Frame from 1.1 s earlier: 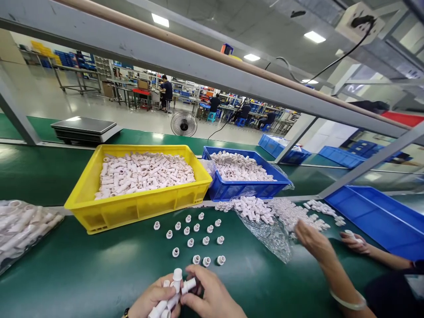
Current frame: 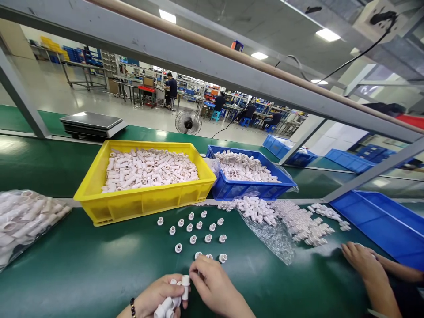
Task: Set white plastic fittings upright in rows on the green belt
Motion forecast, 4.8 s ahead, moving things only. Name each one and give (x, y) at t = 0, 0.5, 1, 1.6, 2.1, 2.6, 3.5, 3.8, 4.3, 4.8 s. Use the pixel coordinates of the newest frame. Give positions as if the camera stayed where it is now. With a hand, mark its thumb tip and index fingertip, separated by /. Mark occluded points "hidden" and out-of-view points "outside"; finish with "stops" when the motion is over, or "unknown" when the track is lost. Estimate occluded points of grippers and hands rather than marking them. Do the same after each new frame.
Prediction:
handful of white plastic fittings: (170, 301) (169, 304) (169, 304) (168, 299) (165, 292) (164, 290) (162, 284) (165, 296) (167, 310) (165, 298)
white plastic fitting: (185, 284) (185, 272) (187, 267) stops
white plastic fitting: hidden hidden (180, 291) (196, 260) (232, 231) (231, 237) (234, 233) stops
white plastic fitting: hidden hidden hidden hidden hidden hidden hidden hidden (179, 287) (237, 253)
left hand: (187, 287)/(186, 290) (185, 275)/(187, 288) (183, 276)/(183, 296) (179, 262)/(186, 284) (177, 266)/(181, 272) (174, 270)/(177, 274) (172, 255)/(176, 270) (177, 263)/(182, 294) (178, 267)/(184, 298) (176, 281)/(183, 283)
right hand: (193, 276)/(190, 279) (191, 277)/(183, 267) (191, 269)/(188, 265) (201, 263)/(198, 260) (237, 233)/(233, 229) (236, 239)/(231, 235) (235, 235)/(234, 231) (228, 239)/(225, 237) (180, 299)/(183, 290) (241, 252)/(237, 252)

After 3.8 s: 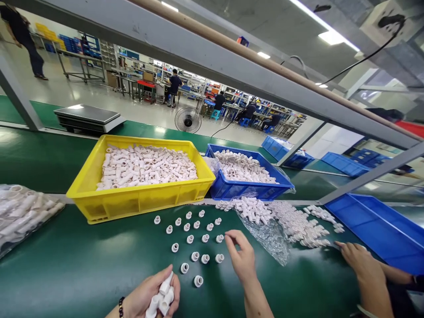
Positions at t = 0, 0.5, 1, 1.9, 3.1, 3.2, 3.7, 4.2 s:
handful of white plastic fittings: (161, 298) (162, 312) (161, 299) (160, 305) (156, 291) (156, 295) outside hidden
white plastic fitting: hidden (175, 288) (234, 253) stops
white plastic fitting: hidden hidden hidden (172, 284) (148, 244) stops
white plastic fitting: hidden hidden hidden hidden (162, 282) (162, 284) (160, 255) (157, 257)
left hand: (174, 264)/(178, 295) (174, 268)/(180, 299) (173, 282)/(179, 285) (173, 263)/(179, 301) (162, 248)/(173, 272) (163, 249)/(173, 275) (170, 317)/outside (177, 284)/(171, 299)
right hand: (226, 240)/(223, 237) (176, 300)/(179, 291) (238, 253)/(234, 252) (175, 292)/(171, 285) (163, 286)/(160, 281) (165, 292)/(160, 282) (166, 253)/(165, 256) (160, 306)/(164, 294)

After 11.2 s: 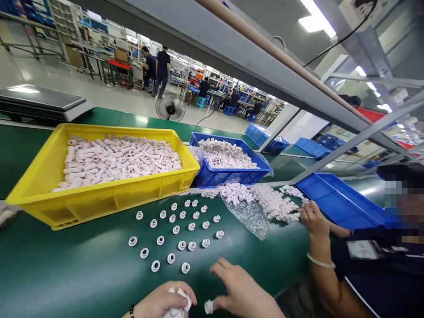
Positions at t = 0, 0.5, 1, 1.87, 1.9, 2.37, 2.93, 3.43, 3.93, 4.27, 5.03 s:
handful of white plastic fittings: (178, 304) (179, 311) (178, 308) outside (176, 317) outside outside outside outside (172, 314) (178, 316)
white plastic fitting: (209, 307) (211, 280) (207, 260) stops
white plastic fitting: hidden hidden hidden hidden hidden (186, 297) (200, 274) stops
white plastic fitting: hidden hidden hidden hidden hidden hidden hidden hidden (169, 308) (191, 282) (212, 233)
left hand: (191, 299)/(196, 302) (193, 302)/(196, 309) (192, 290)/(189, 300) (188, 282)/(193, 300) (188, 281)/(192, 299) (192, 289)/(193, 312) (193, 289)/outside (185, 281)/(180, 298) (186, 286)/(183, 299) (183, 277)/(186, 305) (190, 285)/outside
right hand: (217, 300)/(211, 276) (213, 287)/(209, 281) (208, 265)/(206, 254) (220, 268)/(216, 266) (222, 263)/(219, 261) (214, 272)/(210, 262) (207, 278)/(203, 279) outside/(175, 316) (169, 316)/(169, 311) (196, 282)/(192, 283) (217, 233)/(212, 232)

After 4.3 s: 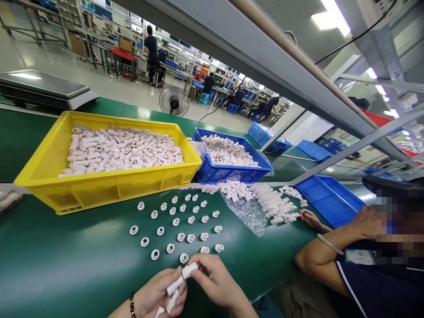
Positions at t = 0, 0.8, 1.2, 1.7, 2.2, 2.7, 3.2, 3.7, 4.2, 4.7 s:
handful of white plastic fittings: (171, 298) (176, 300) (176, 300) (174, 303) (173, 302) outside hidden hidden hidden hidden
white plastic fitting: (190, 269) (211, 226) stops
white plastic fitting: hidden (180, 294) (179, 294) (210, 250) (228, 239) stops
white plastic fitting: hidden hidden hidden hidden hidden (173, 301) (222, 238) (213, 240) stops
white plastic fitting: hidden hidden hidden hidden hidden hidden (161, 317) (161, 315) outside (197, 252)
left hand: (182, 265)/(184, 290) (189, 273)/(183, 305) (185, 272)/(179, 310) (186, 267)/(183, 299) (187, 278)/(184, 296) (185, 288)/(187, 299) (181, 260)/(188, 294) (182, 262)/(188, 294) (180, 257)/(179, 283) (188, 270)/(193, 298)
right hand: (195, 270)/(191, 270) (216, 226)/(211, 225) (201, 254)/(200, 253) (216, 251)/(212, 249) (234, 241)/(229, 237) (175, 308)/(171, 299) (226, 243)/(218, 234) (219, 241)/(213, 240) outside (197, 256)/(191, 247)

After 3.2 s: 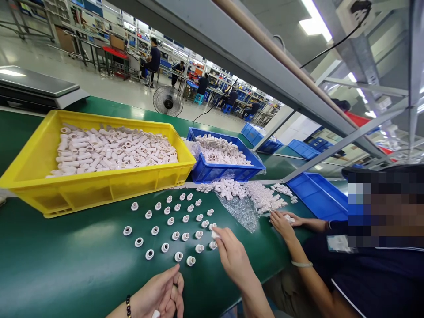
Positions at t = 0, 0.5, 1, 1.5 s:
white plastic fitting: (215, 234) (207, 237) stops
white plastic fitting: (156, 314) (156, 312) outside (191, 248)
left hand: (176, 258)/(183, 290) (177, 259)/(183, 290) (174, 255)/(174, 279) (183, 266)/(188, 293)
right hand: (219, 239)/(212, 230) (213, 237)/(207, 237) outside (191, 253)/(185, 244)

